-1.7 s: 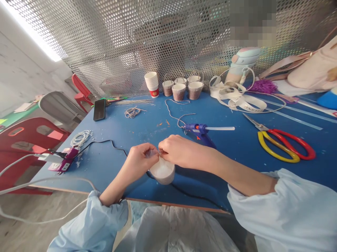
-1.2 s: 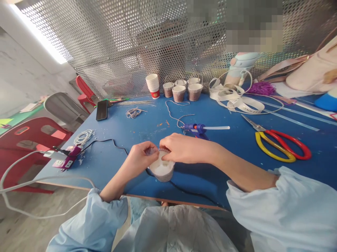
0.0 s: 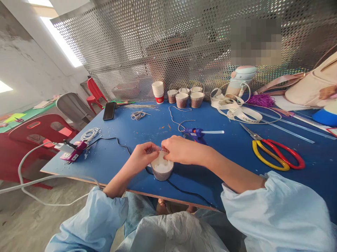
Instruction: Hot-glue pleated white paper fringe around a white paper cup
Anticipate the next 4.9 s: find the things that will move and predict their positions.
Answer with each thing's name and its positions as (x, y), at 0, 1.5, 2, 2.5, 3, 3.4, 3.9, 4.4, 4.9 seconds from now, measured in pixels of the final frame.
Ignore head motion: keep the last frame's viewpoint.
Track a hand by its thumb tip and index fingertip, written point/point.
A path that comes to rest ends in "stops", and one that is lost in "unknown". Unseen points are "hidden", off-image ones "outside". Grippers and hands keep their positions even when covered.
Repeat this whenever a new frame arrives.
white paper cup: (162, 167) (161, 166) (161, 166) (161, 166) (161, 166) (161, 166) (164, 165) (165, 164) (165, 148)
pleated white paper fringe: (154, 149) (150, 151) (150, 151) (150, 151) (150, 151) (150, 151) (156, 149) (160, 144) (159, 131)
left hand: (159, 153)/(160, 153) (143, 184)/(146, 182) (145, 190)/(151, 188) (148, 193)/(153, 192) (146, 194)/(152, 194) (143, 191)/(151, 191) (150, 162)/(160, 154) (158, 156)/(167, 138) (160, 141)/(164, 129)
right hand: (168, 154)/(167, 156) (166, 129)/(166, 136) (162, 120)/(162, 122) (161, 126)/(164, 126) (158, 123)/(162, 119) (159, 124)/(163, 125) (160, 141)/(168, 146) (173, 152)/(168, 146) (169, 137)/(171, 137)

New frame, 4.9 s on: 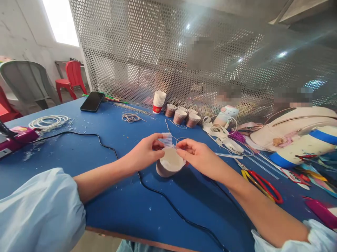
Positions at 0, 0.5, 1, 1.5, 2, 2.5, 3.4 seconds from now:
white paper cup: (170, 163) (169, 166) (171, 167) (171, 166) (170, 167) (170, 168) (174, 177)
pleated white paper fringe: (167, 141) (167, 143) (170, 141) (173, 141) (172, 141) (171, 144) (186, 159)
left hand: (164, 154)/(169, 139) (165, 154)/(169, 143) (166, 159)/(173, 143) (168, 157)/(170, 153) (169, 155)/(175, 151) (163, 148)/(168, 149) (166, 156)/(182, 158)
right hand: (175, 151)/(174, 151) (175, 152)/(178, 158) (168, 145)/(170, 150) (172, 138)/(172, 145) (173, 142)/(171, 143) (180, 144)/(180, 144) (192, 173)/(191, 182)

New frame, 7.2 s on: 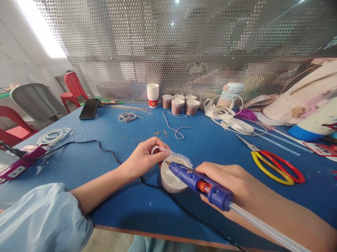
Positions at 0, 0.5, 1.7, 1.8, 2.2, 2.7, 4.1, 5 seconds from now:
pleated white paper fringe: (168, 152) (168, 152) (169, 153) (169, 153) (168, 153) (168, 154) (167, 154) (164, 161)
blue hot glue gun: (203, 185) (200, 192) (208, 203) (213, 203) (215, 190) (202, 194) (215, 188) (201, 147)
left hand: (172, 152)/(162, 152) (173, 152)/(162, 152) (174, 154)/(163, 153) (173, 153)/(163, 152) (168, 154)/(164, 154) (167, 157)/(163, 155) (166, 156)/(163, 156) (156, 165)/(163, 167)
right hand: (201, 183)/(196, 185) (200, 185)/(200, 194) (208, 195)/(206, 205) (211, 195)/(206, 202) (210, 191)/(205, 192) (200, 190)/(198, 195) (207, 190)/(208, 196) (196, 150)/(194, 148)

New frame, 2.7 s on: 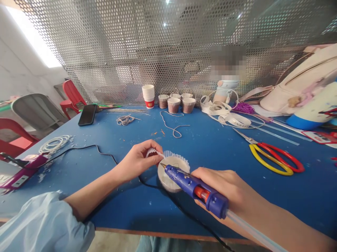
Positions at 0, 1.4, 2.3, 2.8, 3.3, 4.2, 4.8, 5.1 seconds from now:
pleated white paper fringe: (164, 153) (164, 153) (160, 161) (159, 160) (159, 161) (160, 160) (160, 161) (159, 166)
blue hot glue gun: (197, 190) (210, 182) (198, 144) (205, 138) stops
left hand: (163, 156)/(160, 155) (163, 155)/(160, 155) (153, 165)/(160, 166) (153, 163)/(159, 164) (154, 164)/(158, 168) stops
right hand: (197, 186)/(195, 191) (203, 185)/(205, 192) (194, 147)/(192, 145) (221, 169)/(224, 173) (176, 160)/(164, 160) (172, 157)/(173, 162) (166, 159)/(172, 165) (163, 157)/(168, 163)

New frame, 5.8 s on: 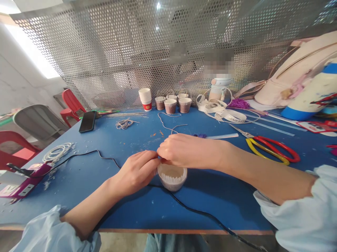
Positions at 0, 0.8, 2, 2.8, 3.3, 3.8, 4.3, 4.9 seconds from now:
white paper cup: (172, 174) (168, 176) (164, 169) stops
pleated white paper fringe: (158, 165) (149, 175) (152, 157) (151, 157) (152, 157) (155, 154) stops
left hand: (154, 164)/(159, 168) (159, 162)/(154, 164) (154, 157)/(151, 158) (156, 155)/(153, 153) (154, 154)/(154, 153) (159, 168)/(163, 163) (157, 165)/(158, 168) (155, 157)/(161, 150)
right hand: (165, 155)/(170, 160) (164, 155)/(169, 162) (175, 161)/(176, 165) (174, 175)/(170, 176) (173, 176)/(170, 176) (174, 177)/(172, 179) (175, 178)/(176, 183) (176, 176)/(176, 181)

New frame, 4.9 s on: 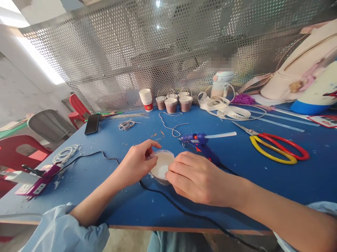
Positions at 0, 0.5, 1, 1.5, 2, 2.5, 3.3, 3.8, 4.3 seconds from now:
pleated white paper fringe: (156, 153) (157, 153) (149, 158) (151, 155) (155, 150) (154, 148) (154, 152) (152, 158) (165, 143)
blue hot glue gun: (197, 141) (197, 141) (197, 141) (193, 139) (199, 138) (205, 133) (201, 138) (202, 138) (209, 137)
left hand: (154, 157)/(160, 151) (160, 151)/(160, 151) (154, 165)/(151, 168) (155, 157)/(152, 160) (156, 149)/(154, 150) (154, 151)/(156, 146) (158, 148)/(167, 149) (160, 153)/(173, 151) (168, 140)/(163, 149)
right hand: (173, 176)/(174, 180) (180, 186)/(170, 174) unknown

